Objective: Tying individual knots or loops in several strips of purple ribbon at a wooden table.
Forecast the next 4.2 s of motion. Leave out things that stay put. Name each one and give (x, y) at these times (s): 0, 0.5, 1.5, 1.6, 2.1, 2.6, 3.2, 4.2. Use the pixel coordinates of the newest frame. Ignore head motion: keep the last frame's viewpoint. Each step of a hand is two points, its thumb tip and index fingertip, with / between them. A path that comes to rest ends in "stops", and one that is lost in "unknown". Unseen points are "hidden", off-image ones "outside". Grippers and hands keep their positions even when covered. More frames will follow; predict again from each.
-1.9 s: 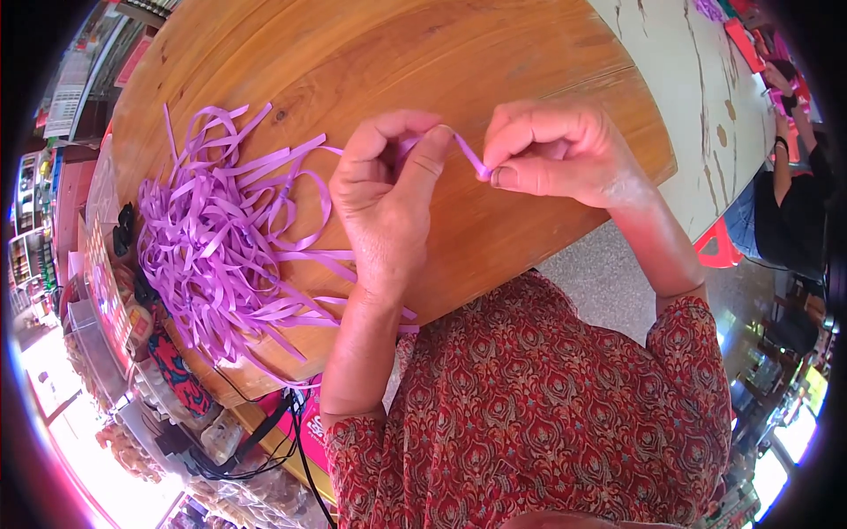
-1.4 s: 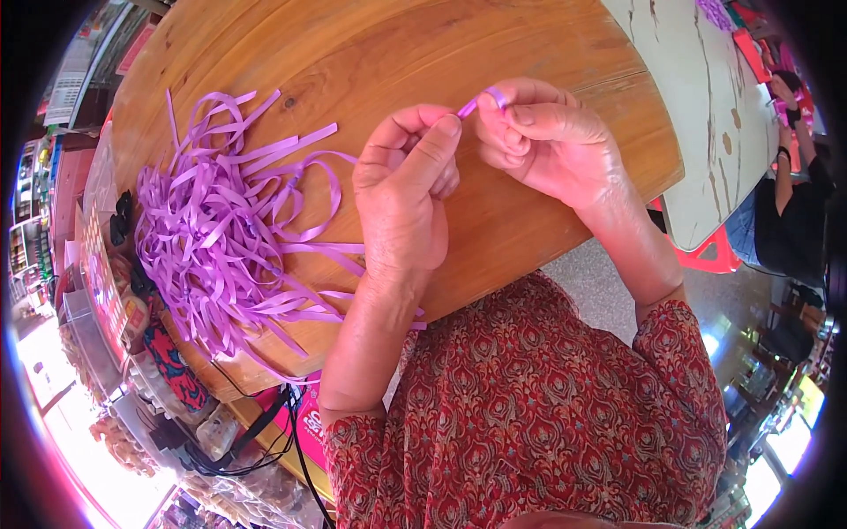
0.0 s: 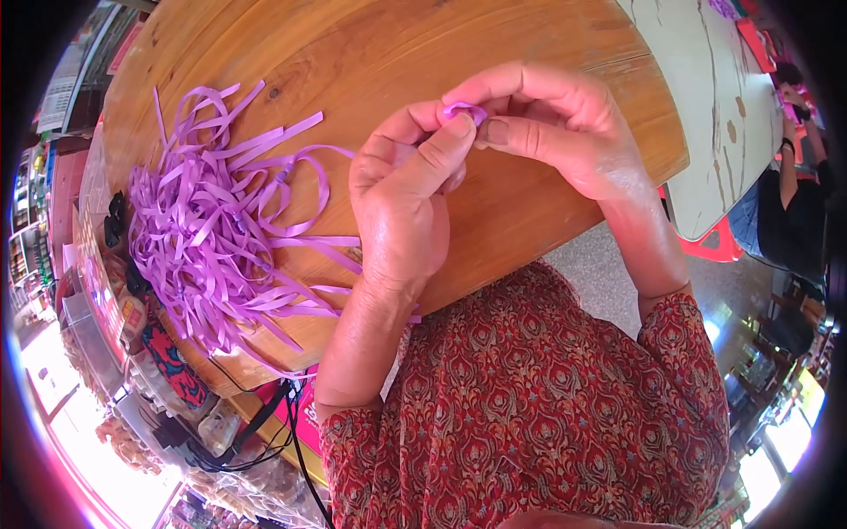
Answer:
purple ribbon strip with clasp: (463, 111) (449, 103) (430, 107) (433, 106) (453, 125) (446, 104) (459, 106) (493, 114)
left hand: (449, 114)/(462, 110) (439, 115)/(438, 104) (425, 107)/(433, 100) (429, 107)/(436, 101) (456, 117)/(458, 111) (445, 106)/(441, 100) (449, 120)/(449, 108) (486, 137)/(477, 112)
right hand: (486, 130)/(458, 100) (475, 111)/(457, 97) (471, 106)/(452, 103) (475, 105)/(458, 100) (487, 128)/(453, 104) (478, 112)/(475, 89) (485, 105)/(481, 87) (510, 107)/(513, 101)

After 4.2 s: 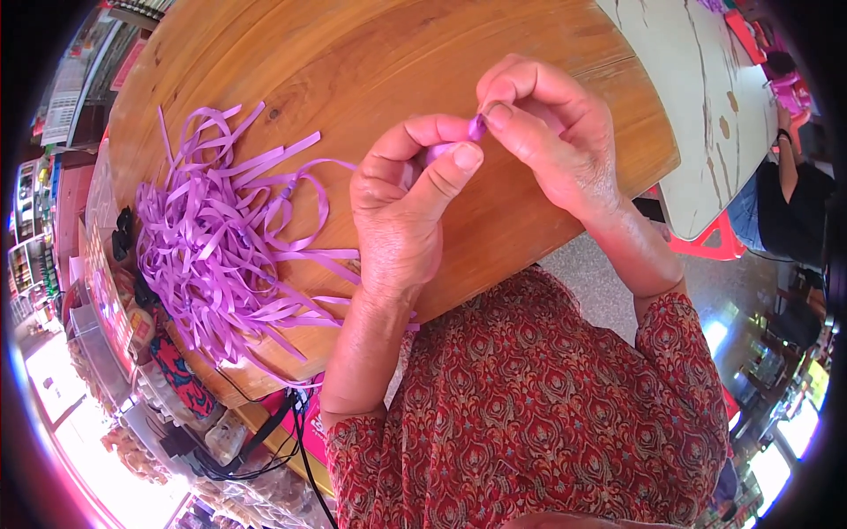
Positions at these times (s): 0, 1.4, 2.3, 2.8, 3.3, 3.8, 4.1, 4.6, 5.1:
purple ribbon strip with clasp: (475, 128) (470, 128) (478, 138) (475, 129) (457, 114) (527, 72) (399, 201) (520, 71) (459, 97)
left hand: (469, 151)/(460, 127) (450, 144)/(444, 134) (455, 150)/(449, 141) (455, 144)/(448, 135) (374, 194)/(365, 182) (407, 217)/(408, 211) (348, 235)/(352, 229) (158, 276)/(168, 266) (152, 277)/(148, 261)
right hand: (491, 121)/(493, 115) (498, 123)/(491, 109) (515, 138)/(512, 116) (509, 139)/(497, 90) (687, 15)/(680, 3) (436, 228)/(394, 200) (473, 185)/(475, 168) (679, 66)/(682, 59) (696, 47)/(689, 26)

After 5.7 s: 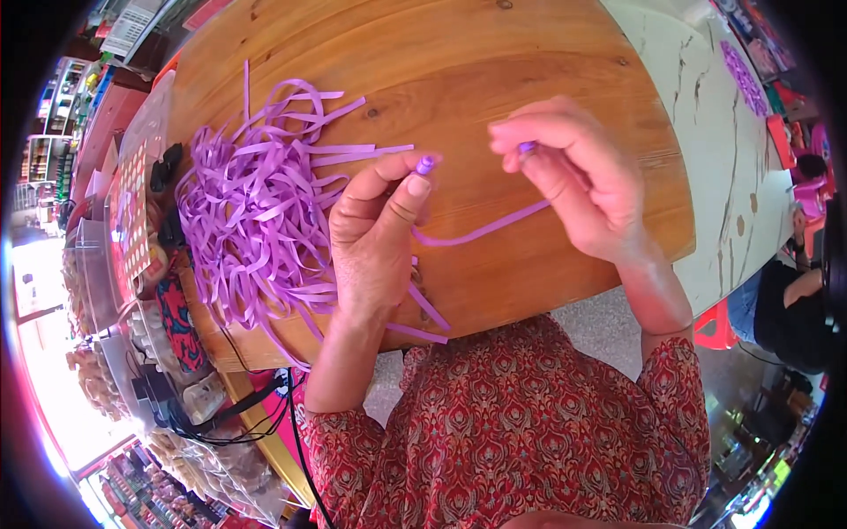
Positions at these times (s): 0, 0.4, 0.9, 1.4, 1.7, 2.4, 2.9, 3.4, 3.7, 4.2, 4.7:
left hand: (418, 185)/(422, 158) (432, 188)/(432, 168) (456, 187)/(447, 169) (438, 183)/(443, 164) (447, 186)/(454, 175) (464, 200)/(460, 187) (472, 212)/(466, 205) (467, 204)/(471, 200) (466, 210)/(474, 207) (445, 208)/(474, 205) (481, 220)/(477, 212)
right hand: (538, 149)/(512, 130) (485, 165)/(454, 127) (471, 185)/(448, 112) (471, 186)/(463, 159) (480, 176)/(471, 161) (486, 193)/(471, 181) (486, 204)/(475, 193) (486, 203)/(460, 173) (493, 205)/(463, 169) (493, 211)/(471, 176) (485, 217)/(486, 196)

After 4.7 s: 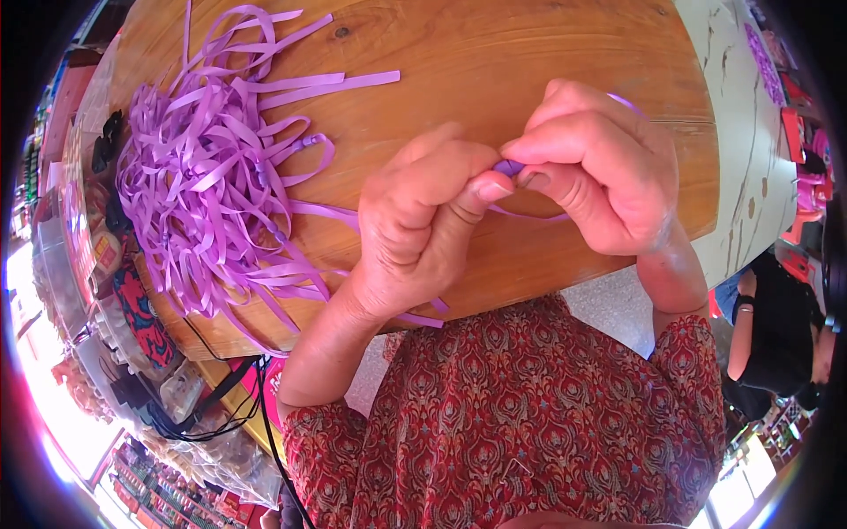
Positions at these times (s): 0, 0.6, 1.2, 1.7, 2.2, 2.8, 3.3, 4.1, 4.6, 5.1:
purple ribbon strip with clasp: (523, 216) (544, 225) (539, 244) (525, 246) (527, 233) (543, 224) (544, 232) (579, 283) (695, 178) (787, 162)
left hand: (507, 184)/(502, 171) (505, 165)/(494, 151) (499, 165)/(495, 143) (484, 152)/(485, 136) (485, 156)/(490, 137) (498, 191)/(508, 175) (487, 209)/(500, 175) (498, 163)/(470, 116) (412, 114)/(395, 73) (493, 145)/(497, 134)
right hand: (515, 180)/(519, 150) (527, 164)/(504, 106) (526, 149)/(509, 126) (519, 155)/(507, 113) (522, 156)/(506, 116) (534, 203)/(542, 166) (520, 193)/(526, 202) (575, 103)/(543, 147) (736, 88)/(721, 86) unknown

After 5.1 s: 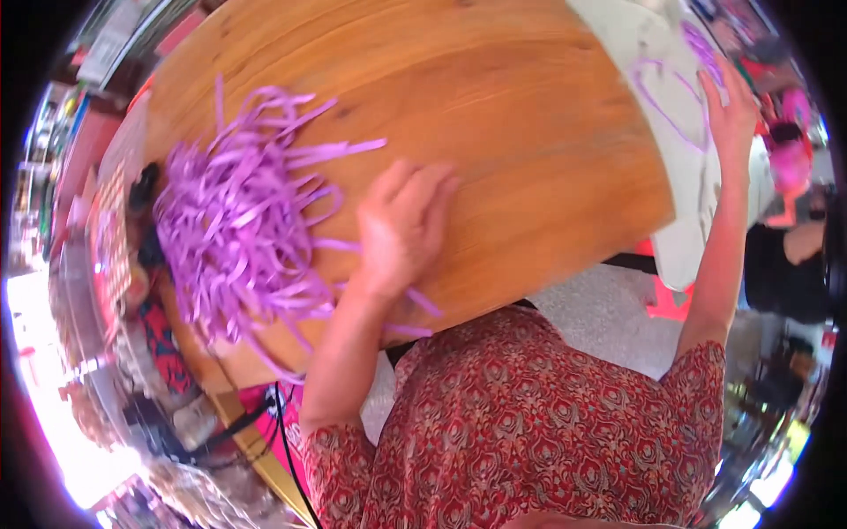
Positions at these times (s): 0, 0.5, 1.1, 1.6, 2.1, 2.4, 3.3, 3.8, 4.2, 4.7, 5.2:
purple ribbon strip with clasp: hidden (281, 141) (199, 137) (451, 94) (601, 153) (508, 156) (500, 302) (517, 245) (523, 261) (527, 227) (513, 207)
left hand: (448, 184)/(449, 174) (491, 234)/(473, 229) (500, 230)/(480, 225) (455, 177)/(404, 134) (526, 193)/(527, 181) (384, 214)/(383, 198) (522, 238)/(524, 230) (503, 252)/(502, 243) (501, 247)/(498, 239) (515, 250)/(514, 235) (513, 221)/(511, 214)
right hand: (707, 73)/(717, 53) (298, 142)/(294, 134) (210, 46)/(207, 57) unknown

